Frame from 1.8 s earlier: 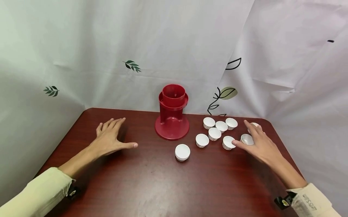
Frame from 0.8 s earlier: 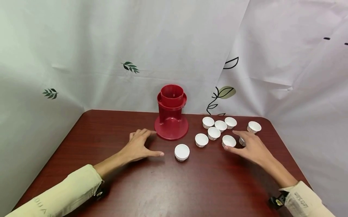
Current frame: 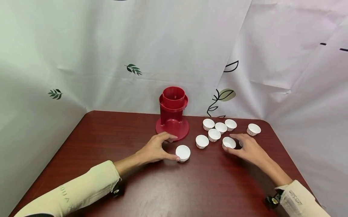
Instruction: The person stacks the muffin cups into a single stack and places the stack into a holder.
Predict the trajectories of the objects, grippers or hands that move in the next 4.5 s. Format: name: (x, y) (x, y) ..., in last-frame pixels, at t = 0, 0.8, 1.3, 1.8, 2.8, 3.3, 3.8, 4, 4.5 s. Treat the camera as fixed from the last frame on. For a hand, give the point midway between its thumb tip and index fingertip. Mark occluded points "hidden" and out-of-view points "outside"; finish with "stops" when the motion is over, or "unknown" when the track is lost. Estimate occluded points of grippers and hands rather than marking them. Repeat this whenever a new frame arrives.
white paper muffin cup: (229, 143) (228, 144) (229, 142) (229, 135) (208, 135) (199, 140) (192, 144) (192, 144) (186, 146)
left hand: (176, 150) (183, 154) (183, 155) stops
right hand: (227, 143) (226, 144) (226, 141) (226, 135) (203, 136) (195, 141) (188, 145) (187, 145) (181, 148)

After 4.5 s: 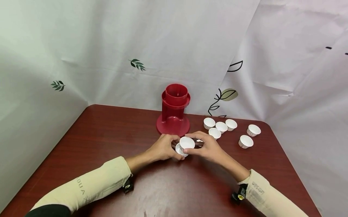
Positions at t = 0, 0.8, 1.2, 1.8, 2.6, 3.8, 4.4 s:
right hand: (182, 145) (181, 149) (187, 147) (194, 144) (202, 142) (200, 141) (195, 143)

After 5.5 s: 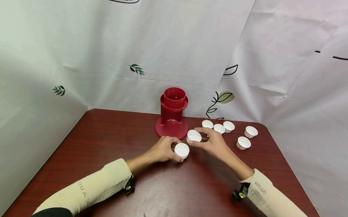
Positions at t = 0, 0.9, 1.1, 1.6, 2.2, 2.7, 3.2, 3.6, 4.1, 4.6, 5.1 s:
white paper muffin cup: (194, 137) (185, 146) (185, 146) (182, 149) stops
right hand: (189, 138) (180, 146) (179, 148) (179, 149) (185, 149) (188, 147) (192, 146) (197, 145) (204, 142) (210, 140) (220, 140)

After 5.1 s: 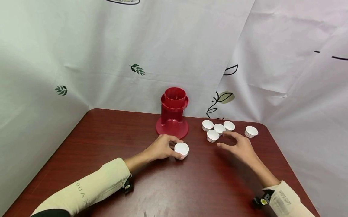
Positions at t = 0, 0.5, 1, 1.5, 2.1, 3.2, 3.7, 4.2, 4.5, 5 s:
white paper muffin cup: (244, 142) (244, 142) (244, 142) (243, 142) (244, 142) (241, 138) (238, 136) (237, 132) (235, 132) (229, 132)
right hand: (220, 139) (229, 138) (237, 139) (244, 139) (244, 140) (238, 137) (235, 134) (234, 130) (232, 130) (225, 130)

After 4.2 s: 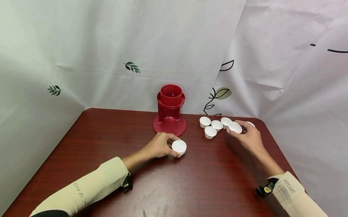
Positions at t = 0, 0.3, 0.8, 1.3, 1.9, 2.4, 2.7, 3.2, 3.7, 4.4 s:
white paper muffin cup: (234, 128) (232, 128) (226, 129) (218, 130) (208, 133) (200, 134) (195, 133) (187, 137) (182, 141) (179, 145)
right hand: (232, 127) (229, 126) (223, 127) (215, 128) (204, 131) (196, 133) (191, 133) (183, 137) (177, 142) (176, 144)

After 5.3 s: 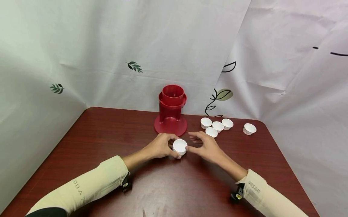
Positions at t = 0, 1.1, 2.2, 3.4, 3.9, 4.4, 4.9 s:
right hand: (185, 142) (196, 139) (202, 134) (212, 133) (212, 134) (210, 133) (206, 134)

